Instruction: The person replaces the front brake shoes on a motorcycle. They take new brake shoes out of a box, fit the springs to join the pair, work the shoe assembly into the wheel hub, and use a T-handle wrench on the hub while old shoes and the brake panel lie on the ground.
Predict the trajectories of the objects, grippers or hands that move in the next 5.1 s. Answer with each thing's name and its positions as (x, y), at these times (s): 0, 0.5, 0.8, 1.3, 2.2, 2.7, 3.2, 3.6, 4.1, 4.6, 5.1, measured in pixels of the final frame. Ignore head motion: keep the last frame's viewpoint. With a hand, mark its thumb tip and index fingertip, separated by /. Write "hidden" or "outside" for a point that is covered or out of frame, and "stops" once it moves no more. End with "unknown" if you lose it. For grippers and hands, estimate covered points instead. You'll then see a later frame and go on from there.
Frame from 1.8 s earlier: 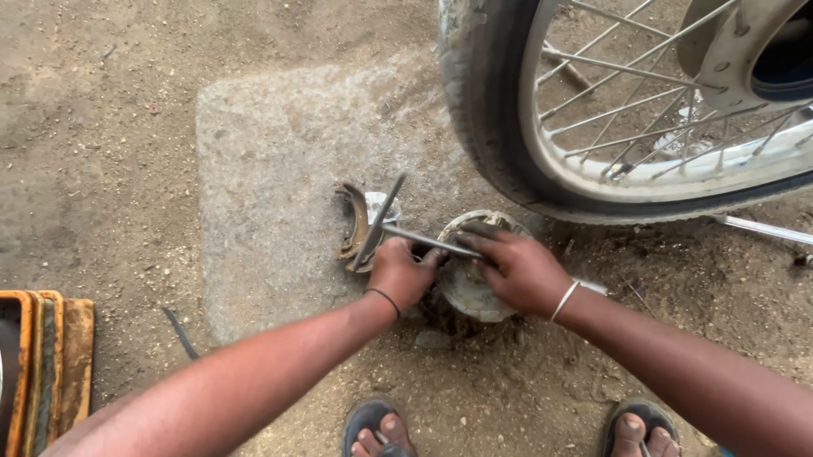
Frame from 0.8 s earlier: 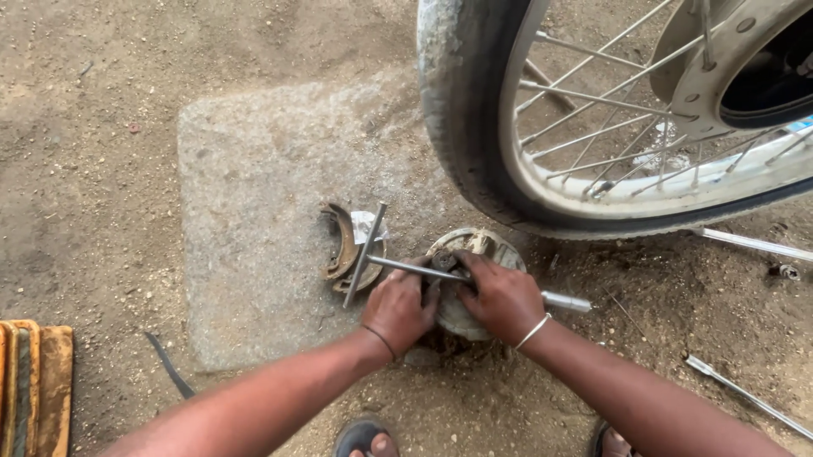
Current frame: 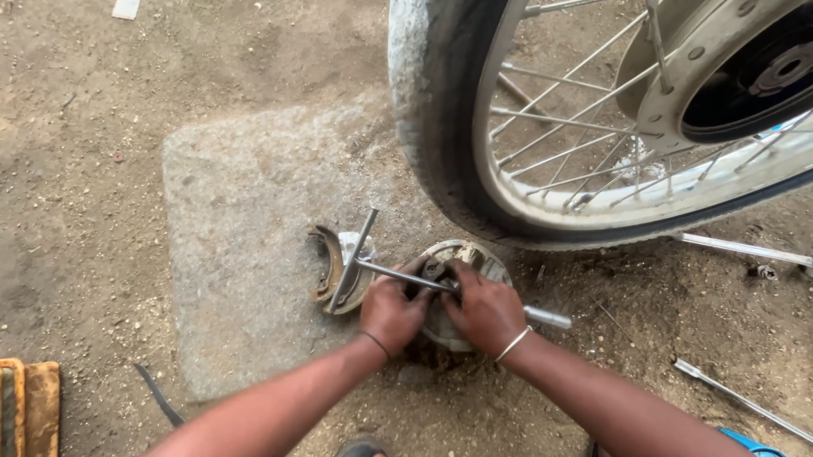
T-handle socket wrench: (434, 286) (439, 288) (433, 286) (436, 281) (440, 282) (443, 273) (446, 272) (444, 288) (442, 284) (482, 291) (483, 297)
left hand: (431, 295)/(427, 259) (433, 298)/(426, 254) (426, 302)/(420, 252) (443, 294)/(411, 254) (424, 306)/(416, 281) (427, 317)/(412, 262) (435, 297)/(423, 288) (435, 306)/(418, 270) (441, 294)/(424, 262) (448, 289)/(417, 268) (457, 287)/(426, 258)
right hand: (445, 297)/(456, 262) (449, 290)/(447, 258) (448, 291)/(455, 250) (446, 288)/(452, 262) (451, 292)/(448, 269) (454, 285)/(450, 269) (457, 285)/(451, 265) (455, 297)/(449, 270) (455, 296)/(450, 269) (494, 307)/(495, 286) (496, 311)/(495, 276)

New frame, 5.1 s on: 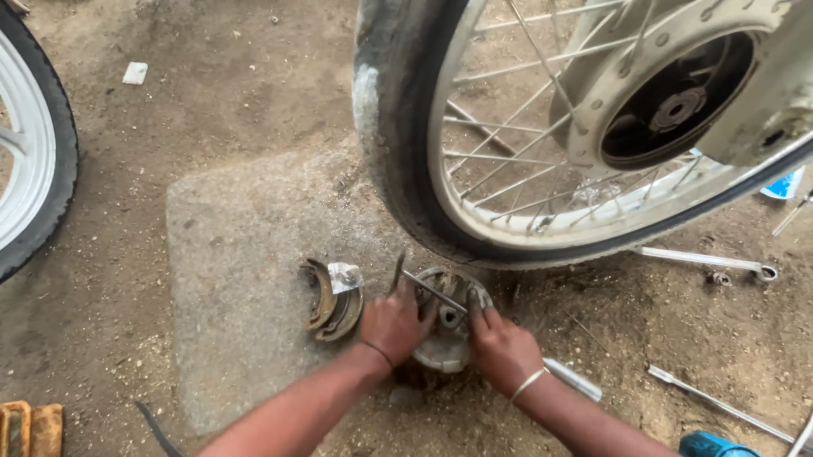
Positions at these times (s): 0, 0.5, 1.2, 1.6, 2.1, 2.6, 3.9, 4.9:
left hand: (436, 301)/(407, 275) (427, 302)/(396, 286) (420, 308)/(395, 276) (419, 306)/(397, 284) (422, 306)/(393, 287) (422, 298)/(403, 272) (421, 301)/(401, 294) (404, 293)/(381, 285)
right hand: (475, 323)/(472, 289) (476, 328)/(468, 290) (470, 318)/(467, 292) (470, 317)/(466, 289) (467, 320)/(468, 295) (467, 311)/(468, 286) (469, 321)/(469, 299) (474, 320)/(462, 306)

